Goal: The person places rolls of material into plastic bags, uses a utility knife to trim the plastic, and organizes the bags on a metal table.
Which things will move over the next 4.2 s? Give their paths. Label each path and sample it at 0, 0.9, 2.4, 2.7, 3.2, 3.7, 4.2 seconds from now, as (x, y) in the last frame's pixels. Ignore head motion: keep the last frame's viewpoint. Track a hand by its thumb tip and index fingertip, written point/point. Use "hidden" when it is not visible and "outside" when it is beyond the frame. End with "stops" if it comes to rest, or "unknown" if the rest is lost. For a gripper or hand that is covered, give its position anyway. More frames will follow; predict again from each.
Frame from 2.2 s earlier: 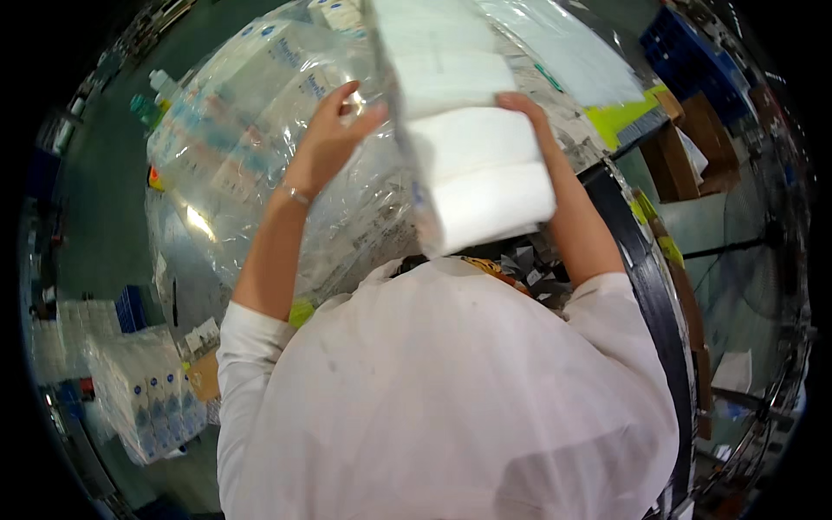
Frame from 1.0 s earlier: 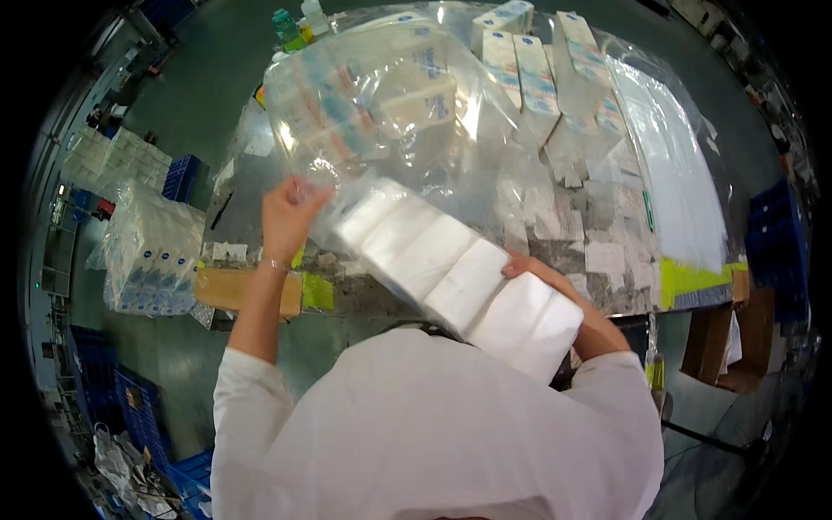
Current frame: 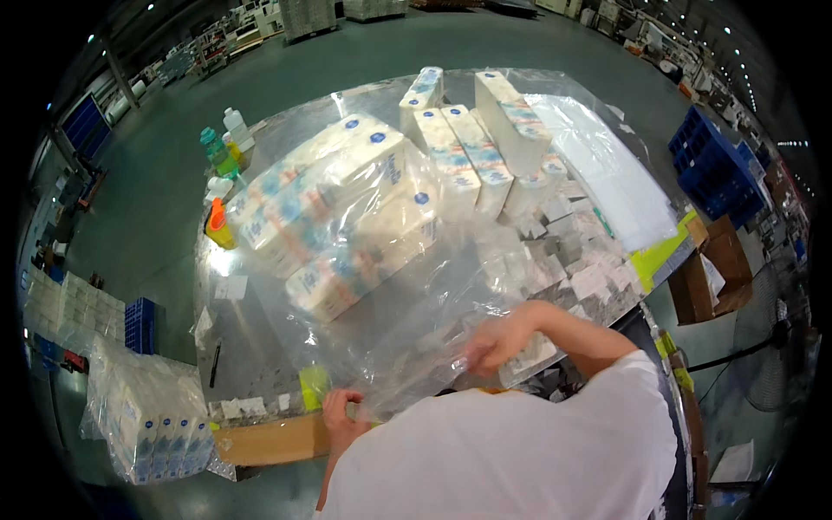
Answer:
large clear plastic bag: (358, 240) (378, 240) (398, 291) (368, 286) (350, 345) (346, 328) (381, 255)
pack of paper rolls: (510, 120) (543, 153) (571, 346) (558, 368) (480, 337) (364, 198) (353, 220)
pack of paper rolls: hidden hidden (672, 462) (672, 462) (672, 462) (672, 462) (641, 288)
left hand: (365, 408)/(361, 399) (331, 417)/(319, 417) (384, 343)/(377, 327) (381, 297)/(383, 302) (417, 388)/(412, 384) (418, 402)/(417, 403) (360, 382)/(356, 380)
right hand: (478, 361)/(459, 355) (561, 165)/(555, 168) (609, 389)/(595, 366) (619, 403)/(605, 379) (539, 365)/(523, 341) (352, 243)/(347, 213) (607, 307)/(610, 302)

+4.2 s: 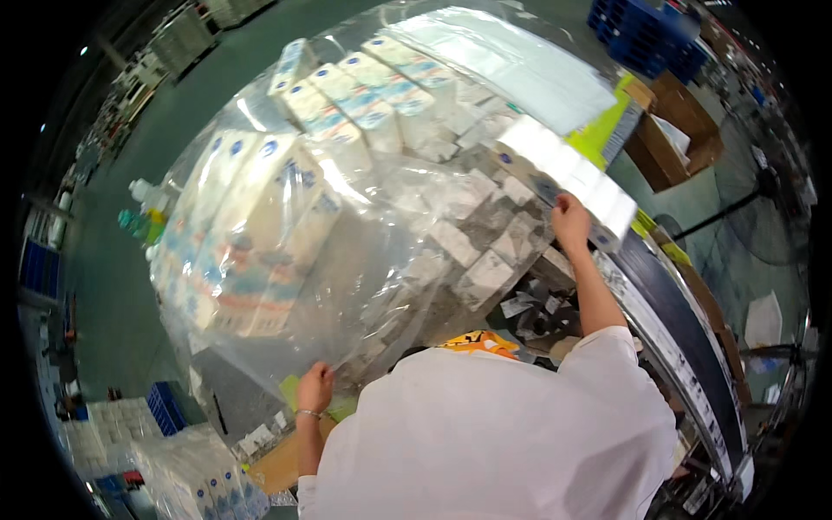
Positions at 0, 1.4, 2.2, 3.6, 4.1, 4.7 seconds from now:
green utility knife: (517, 110) (517, 110) (517, 110) (537, 264) (500, 289) (495, 286)
pack of paper rolls: (567, 179) (549, 206) (454, 231) (442, 228) stops
left hand: (333, 374)/(329, 374) (480, 229)/(472, 218) (430, 281)/(419, 268) (432, 285)/(401, 271) (465, 287)/(409, 244) unknown
right hand: (556, 204)/(559, 198) (551, 211)/(523, 212) (512, 219)/(508, 214) (545, 291)/(528, 252) (509, 298)/(506, 288) (501, 295)/(501, 286)

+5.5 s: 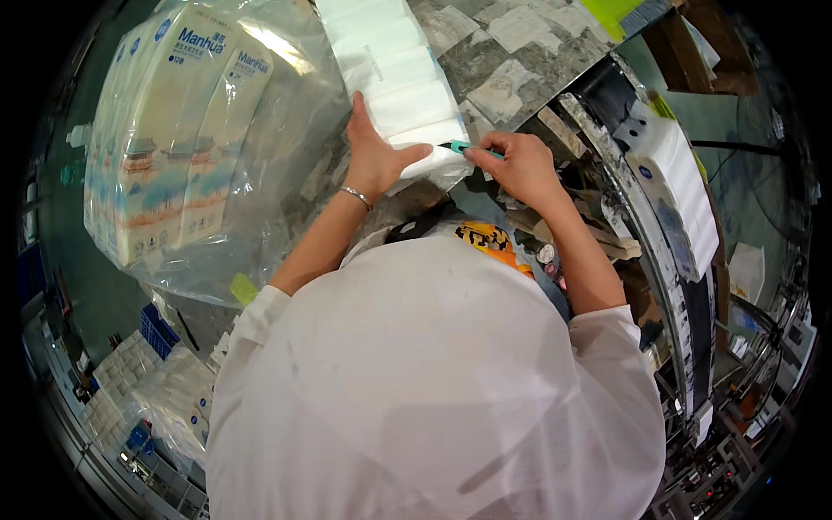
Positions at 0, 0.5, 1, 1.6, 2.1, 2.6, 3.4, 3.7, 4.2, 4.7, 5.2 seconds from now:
large clear plastic bag: (202, 146) (202, 146) (202, 146) (202, 146) (202, 146) (202, 146) (202, 146) (201, 140) (210, 149) (177, 158) (215, 128)
green utility knife: (468, 148) (464, 152) (469, 151) (472, 148) (471, 148) (555, 64) hidden hidden hidden hidden hidden
pack of paper rolls: (394, 75) (390, 77) (391, 77) (389, 77) (390, 78) (385, 82) (370, 96) (497, 89) (426, 190) (335, 144) (240, 145)
pack of paper rolls: (672, 195) (672, 195) (672, 195) (672, 195) (672, 195) (672, 195) (672, 195) (672, 195) (672, 195) (672, 195) outside
left hand: (426, 150)/(355, 99) (426, 150)/(356, 99) (426, 149)/(355, 98) (425, 150)/(354, 98) (426, 149)/(355, 98) (423, 150)/(353, 97) (365, 108)/(388, 110) (415, 170)/(376, 116) (259, 242)/(253, 237) (263, 307)/(266, 313) (309, 270)/(299, 270)
right hand: (473, 155)/(484, 157) (471, 153)/(478, 166) (469, 158)/(486, 162) (469, 156)/(485, 162) (464, 152)/(482, 161) (541, 64)/(531, 78) (430, 73)/(421, 75) (547, 94)/(531, 97) (486, 163)/(465, 174) (318, 139)/(333, 120) outside

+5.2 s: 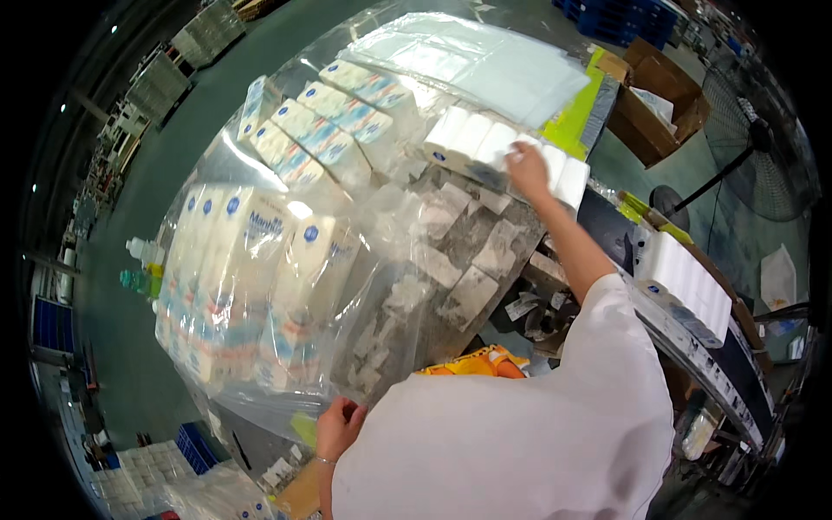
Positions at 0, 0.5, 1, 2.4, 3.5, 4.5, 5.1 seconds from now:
large clear plastic bag: (279, 292) (277, 292) (277, 292) (247, 331) (247, 311) (284, 296) (284, 296)
pack of paper rolls: (504, 156) (453, 210) (469, 227) (404, 313) (254, 294) stops
pack of paper rolls: (682, 286) (682, 286) (682, 286) (682, 286) (682, 286) (457, 213) (473, 239)
left hand: (364, 408)/(355, 409) (419, 254)/(420, 248) (449, 246)/(454, 243) (313, 425)/(312, 425) (350, 404)/(348, 403) (421, 257)/(422, 260) (463, 280)/(444, 267)
right hand: (506, 160)/(513, 152) (475, 218)/(486, 213) (498, 214)/(478, 223) (410, 295)/(404, 262) (352, 233)/(353, 227) (490, 201)/(499, 227) (494, 237)/(477, 244)

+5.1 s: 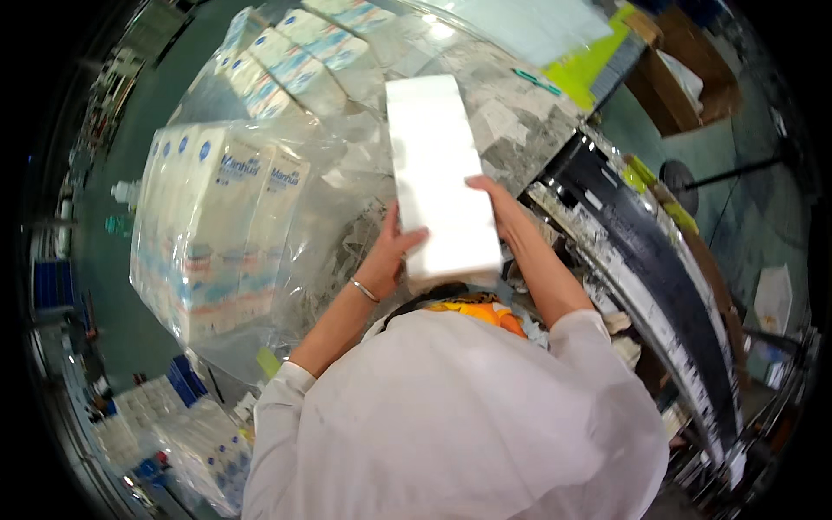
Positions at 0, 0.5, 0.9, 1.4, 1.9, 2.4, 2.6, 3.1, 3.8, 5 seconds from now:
large clear plastic bag: (234, 234) (222, 258) (216, 275) (181, 301) (216, 233) (199, 233) (197, 245) (225, 268) (217, 261) (201, 294)
pack of paper rolls: (442, 179) (465, 242) (415, 257) (281, 256) (280, 264) stops
pack of paper rolls: (260, 88) (260, 88) (260, 88) (260, 88) (260, 88) (268, 79) (281, 100) (426, 210) (410, 227) (264, 341)
left hand: (423, 226)/(410, 207) (298, 343)/(279, 313) (270, 352)/(268, 348) (288, 389)/(284, 389) (303, 355)/(301, 353) (311, 349)/(309, 348) (319, 350)/(318, 348) (333, 341)/(336, 338) (416, 280)/(418, 230) (276, 368)/(270, 367)
right hand: (470, 179)/(452, 184) (528, 227)/(518, 224) (445, 237)/(443, 235) (288, 258)/(301, 238) (309, 82)/(301, 88) (286, 103)/(292, 81) (333, 120)/(333, 89) (480, 233)/(470, 229) (498, 315)/(492, 223) (328, 236)/(362, 173)

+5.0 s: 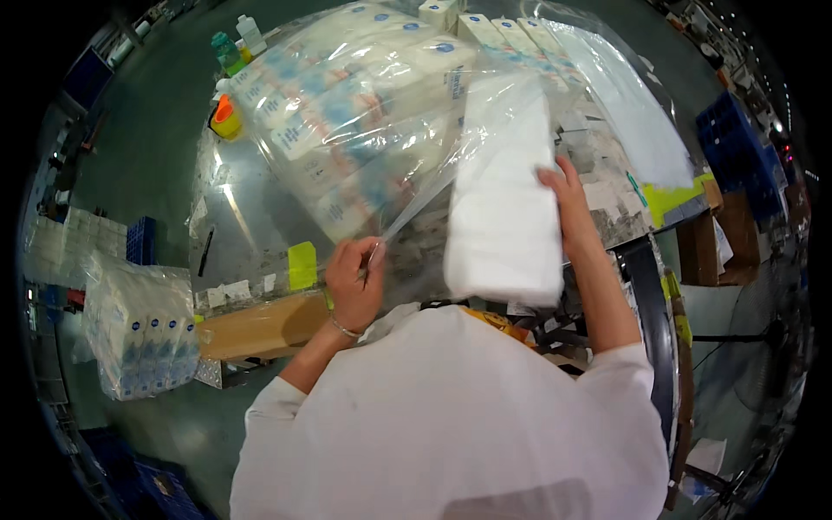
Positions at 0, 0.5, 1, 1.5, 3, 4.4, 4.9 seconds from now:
large clear plastic bag: (364, 130) (369, 126) (384, 111) (381, 131) (387, 211) (254, 485) (254, 458)
pack of paper rolls: (507, 192) (405, 119) (415, 119) (415, 119) hidden hidden hidden
left hand: (381, 250)/(377, 245) (391, 258)/(387, 252) (388, 241)/(358, 223) (351, 274)/(347, 272) (330, 365)/(329, 363) outside (256, 499)/(262, 500)
right hand: (541, 175)/(556, 160) (498, 120)/(513, 99) (497, 104)/(500, 98) (542, 151)/(539, 151) (535, 234)/(534, 227) (263, 417)/(261, 413) (289, 426)/(291, 424)

